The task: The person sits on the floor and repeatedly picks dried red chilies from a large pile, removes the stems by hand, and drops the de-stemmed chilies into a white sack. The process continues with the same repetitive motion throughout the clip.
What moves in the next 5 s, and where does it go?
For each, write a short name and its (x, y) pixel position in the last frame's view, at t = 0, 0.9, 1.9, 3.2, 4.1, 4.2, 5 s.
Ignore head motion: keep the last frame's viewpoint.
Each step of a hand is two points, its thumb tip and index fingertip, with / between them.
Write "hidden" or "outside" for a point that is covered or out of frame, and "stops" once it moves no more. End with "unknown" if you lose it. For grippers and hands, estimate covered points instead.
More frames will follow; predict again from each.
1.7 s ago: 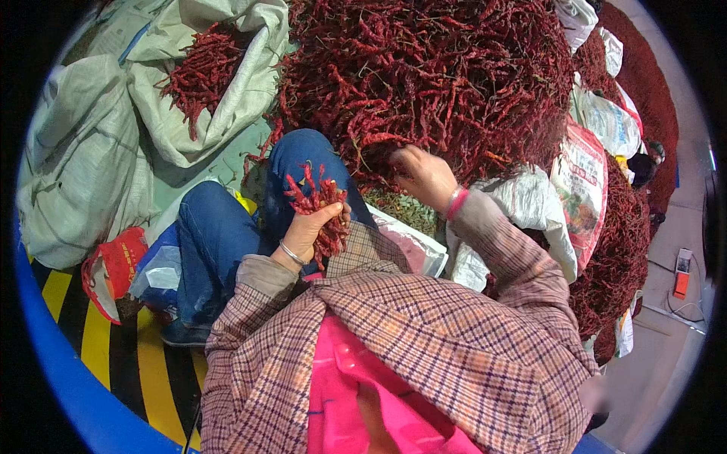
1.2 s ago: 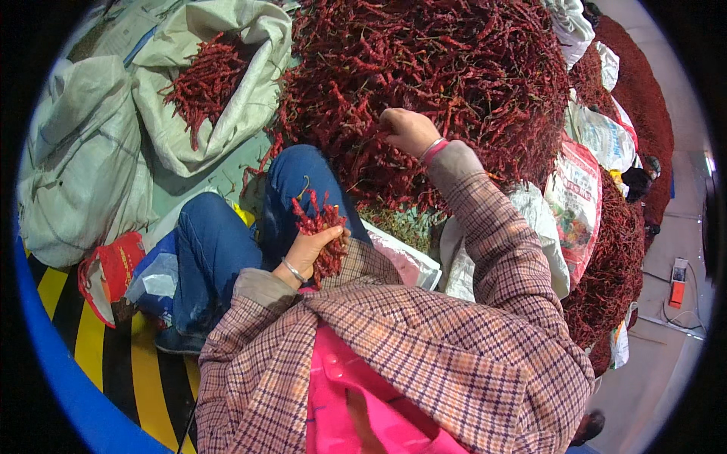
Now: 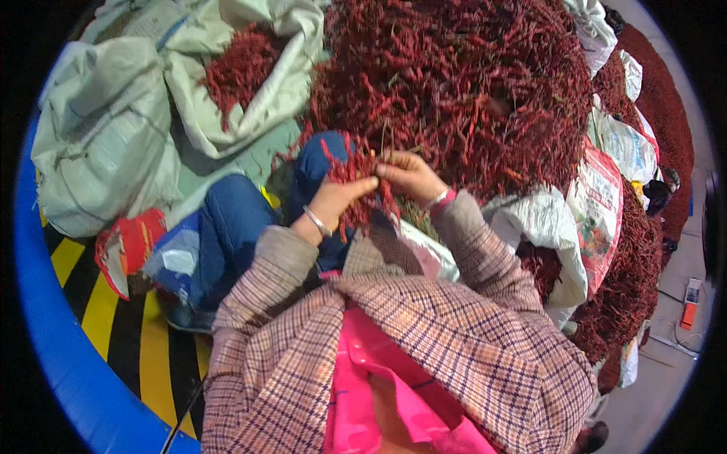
bunch of dried red chilies: (356, 182) (345, 204) (340, 191) (341, 183) (345, 213) (345, 212) (329, 197)
left hand: (373, 189)/(376, 179) (364, 197)/(366, 191) (354, 189)/(360, 179) (362, 193)/(362, 188) (358, 198)/(365, 195) (356, 196)/(363, 193) (343, 189)/(345, 183)
right hand: (381, 176)/(374, 173) (370, 182)/(372, 180) (427, 164)/(423, 165) (356, 226)/(356, 222) (365, 192)/(374, 188) (364, 190)/(372, 186) (356, 213)/(356, 214)

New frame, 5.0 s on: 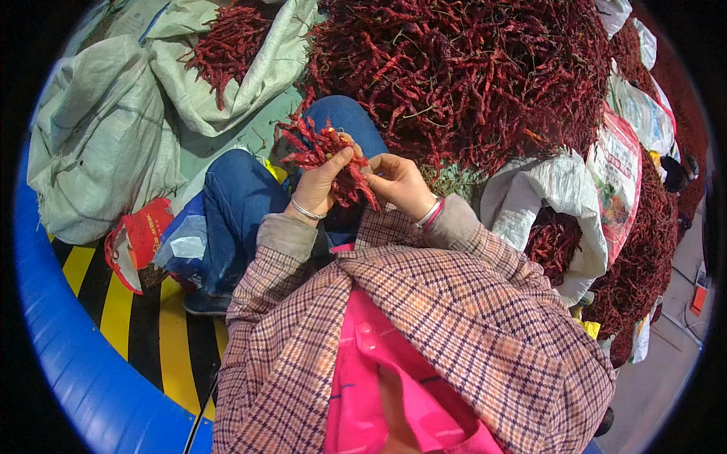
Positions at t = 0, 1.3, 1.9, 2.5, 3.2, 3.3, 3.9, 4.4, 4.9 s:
bunch of dried red chilies: hidden hidden hidden (387, 172) (445, 228) (406, 176) (396, 160) (397, 156) (374, 155)
left hand: (347, 150)/(348, 142) (226, 77)/(231, 73) (315, 206)/(317, 200) (394, 181)/(395, 175) (441, 223)/(445, 213) (423, 186)/(415, 186) (411, 168)/(400, 162) (411, 165)/(414, 180) (376, 146)/(382, 176)
right hand: (364, 174)/(364, 175) (435, 189)/(430, 178) (425, 183)/(421, 176) (433, 137)/(435, 133) (426, 169)/(421, 173) (428, 178)/(432, 173) (408, 173)/(402, 179) (420, 201)/(421, 199) (438, 192)/(443, 191)

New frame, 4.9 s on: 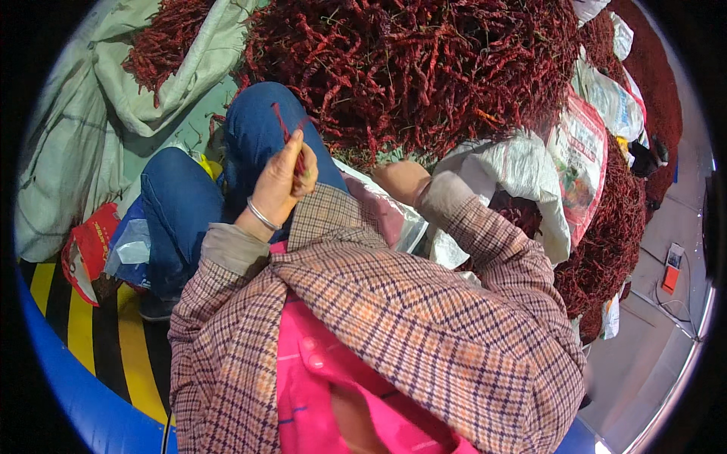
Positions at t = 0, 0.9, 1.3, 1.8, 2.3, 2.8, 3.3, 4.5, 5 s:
bunch of dried red chilies: (294, 145) (305, 172) (305, 173) (341, 165) (312, 176) (289, 160) (310, 173) (341, 198) (312, 172)
left hand: (296, 135)/(303, 167) (319, 159)/(331, 163) (315, 156)/(327, 179) (343, 172)/(343, 165) (318, 159)/(322, 178) (290, 138)/(305, 150) (323, 164)/(328, 167) (352, 183)/(353, 197) (333, 162)/(333, 164)
right hand: (377, 179)/(383, 176) (376, 130)/(372, 117) (374, 125)/(378, 121) (362, 149)/(362, 148) (364, 164)/(364, 154) (314, 189)/(314, 185) (352, 157)/(351, 148) (375, 169)/(380, 158) (359, 162)/(364, 164)

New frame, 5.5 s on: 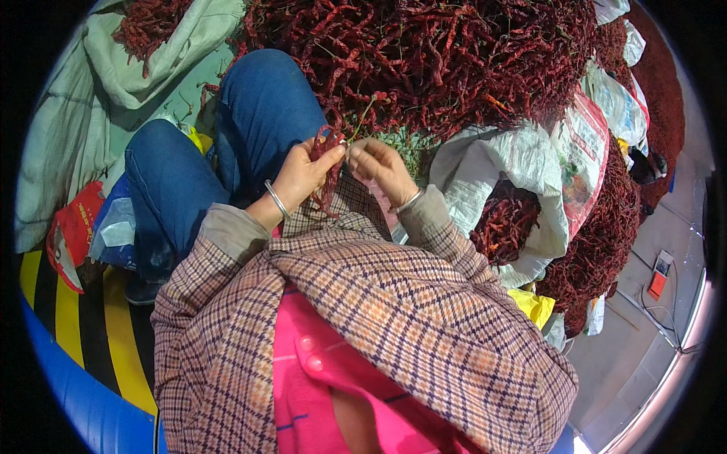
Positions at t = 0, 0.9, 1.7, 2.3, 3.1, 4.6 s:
bunch of dried red chilies: (327, 162) (352, 201) (322, 160) (329, 164) (292, 160) (283, 150)
left hand: (343, 149)/(341, 154) (365, 222)/(370, 209) (343, 160)/(342, 150) (345, 159)/(349, 156) (307, 148)/(312, 147) (291, 131)/(302, 127)
right hand: (355, 151)/(349, 156) (335, 156)/(339, 156) (370, 135)/(371, 121) (362, 130)/(362, 138) (347, 126)/(356, 119) (380, 128)/(370, 126)

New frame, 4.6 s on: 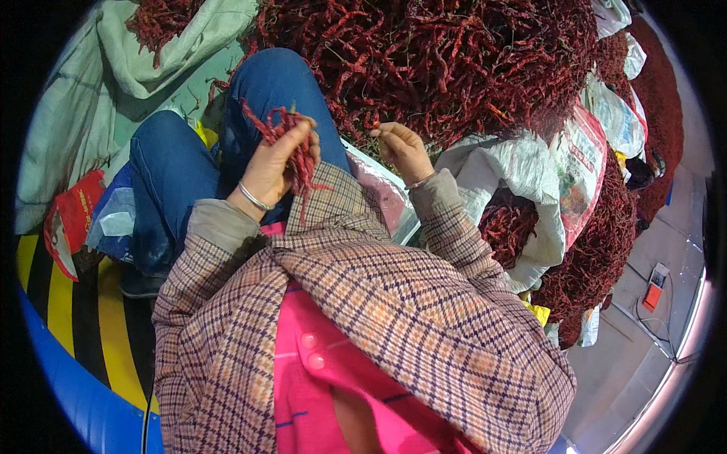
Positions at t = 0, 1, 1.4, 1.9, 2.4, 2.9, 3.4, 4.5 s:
bunch of dried red chilies: (292, 145) (334, 172) (317, 167) (309, 155) (314, 155) (320, 163) stops
left hand: (301, 127)/(312, 125) (349, 173)/(338, 168) (342, 165)/(342, 170) (330, 152)/(337, 150) (336, 153)/(336, 154) (347, 172)/(344, 172) (347, 147)/(348, 155) (341, 149)/(342, 152)
right hand: (386, 131)/(377, 128) (355, 174)/(346, 173) (389, 154)/(392, 150) (370, 140)/(376, 135) (349, 177)/(343, 180) (369, 130)/(385, 117) (397, 136)/(391, 143) (348, 177)/(340, 163)

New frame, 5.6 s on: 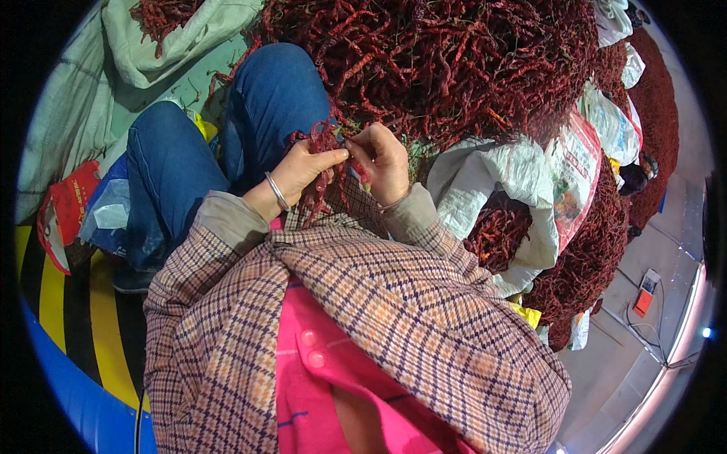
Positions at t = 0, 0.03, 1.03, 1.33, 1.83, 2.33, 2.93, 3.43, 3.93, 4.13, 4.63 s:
bunch of dried red chilies: (324, 159) (324, 159) (322, 160) (327, 183) (347, 215) (307, 166) (315, 165) (339, 203) (308, 163) (310, 160) (313, 159)
left hand: (345, 153)/(347, 150) (344, 153)/(347, 150) (344, 161)/(346, 156) (355, 185)/(360, 177) (332, 224)/(347, 205) (327, 171)/(330, 163) (337, 162)/(337, 161) (349, 203)/(351, 194) (328, 162)/(329, 155) stops
right hand: (351, 144)/(360, 144) (351, 144)/(360, 144) (339, 139)/(341, 143) (373, 157)/(373, 156) (370, 126)/(372, 119) (363, 106)/(364, 94) (344, 146)/(342, 147) (370, 147)/(366, 148) (362, 127)/(363, 120) (371, 148)/(369, 146) (340, 177)/(341, 179)

